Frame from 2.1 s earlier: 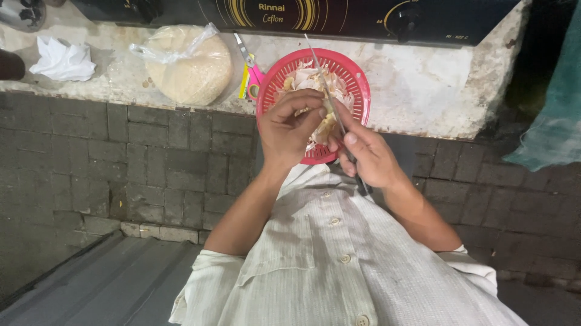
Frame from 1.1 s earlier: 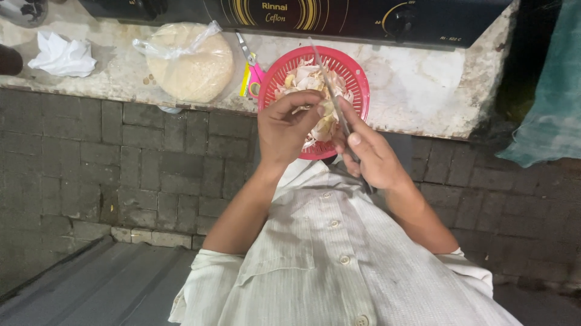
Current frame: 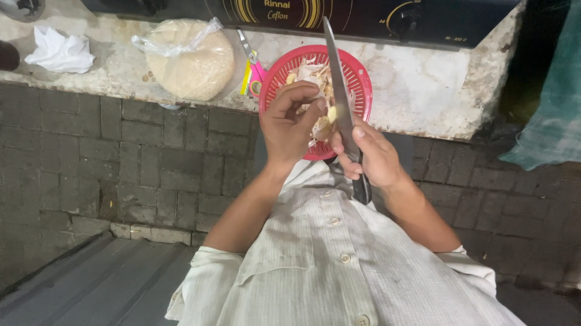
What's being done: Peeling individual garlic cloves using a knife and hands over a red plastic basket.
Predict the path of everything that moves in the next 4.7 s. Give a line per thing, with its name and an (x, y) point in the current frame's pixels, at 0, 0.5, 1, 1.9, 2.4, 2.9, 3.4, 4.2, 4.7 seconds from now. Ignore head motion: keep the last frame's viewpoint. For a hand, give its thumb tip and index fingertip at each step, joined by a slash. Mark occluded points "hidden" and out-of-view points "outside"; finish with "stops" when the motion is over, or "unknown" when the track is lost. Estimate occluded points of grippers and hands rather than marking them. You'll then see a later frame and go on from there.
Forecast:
kitchen knife with black handle: (344, 110) (347, 101) (374, 96) (374, 99) (343, 119) (333, 118) (341, 110) (334, 114) (339, 111)
pale yellow garlic clove: (330, 112) (337, 115) (348, 120) (343, 112) (327, 106) (323, 109) stops
left hand: (322, 100)/(314, 91) (344, 120)/(334, 103) (339, 123)/(338, 111) (342, 116)/(342, 105) (329, 112)/(320, 95) (328, 112)/(317, 100) (320, 104)/(320, 94) (317, 109)/(311, 97) (316, 107)/(312, 96)
right hand: (356, 127)/(332, 108) (356, 124)/(335, 110) (352, 124)/(348, 115) (355, 122)/(349, 117) (357, 138)/(347, 101) (349, 137)/(335, 108) (355, 128)/(329, 114) (351, 132)/(335, 107) (352, 127)/(330, 109)

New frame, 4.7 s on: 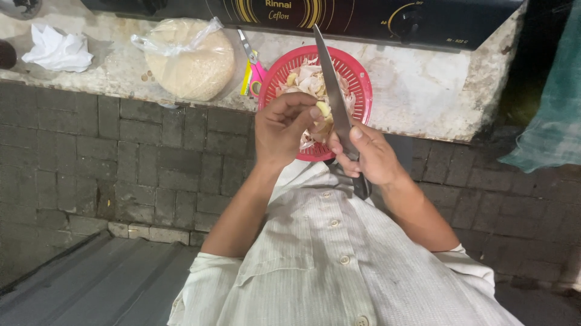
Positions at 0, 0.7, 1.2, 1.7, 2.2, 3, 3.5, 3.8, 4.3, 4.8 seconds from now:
kitchen knife with black handle: (340, 112) (335, 115) (338, 113) (334, 114) (343, 111) (347, 115) (368, 105) (377, 98) stops
left hand: (318, 108)/(313, 98) (319, 109)/(314, 99) (317, 110)/(312, 101) (325, 112)/(313, 95) (311, 107)/(312, 96) (315, 106)/(323, 95) (331, 99)/(336, 89) (319, 87)/(323, 89) (322, 109)/(319, 92) (294, 86)/(309, 86)
right hand: (353, 129)/(331, 110) (351, 132)/(332, 107) (353, 130)/(327, 126) (349, 130)/(327, 110) (357, 127)/(338, 104) (360, 127)/(352, 121) (378, 126)/(360, 113) (384, 122)/(366, 105) stops

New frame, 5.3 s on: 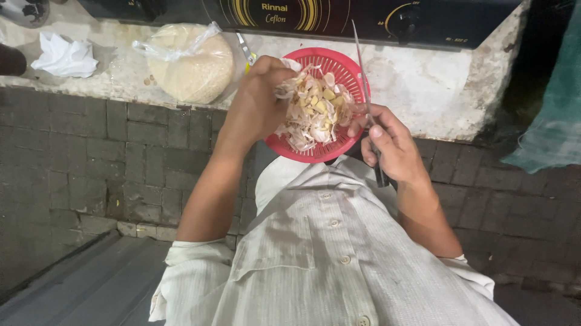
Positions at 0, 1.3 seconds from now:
kitchen knife with black handle: (368, 104) (424, 116)
left hand: (280, 100)/(294, 78) (298, 97)/(291, 102)
right hand: (373, 128)/(355, 109) (419, 133)/(434, 102)

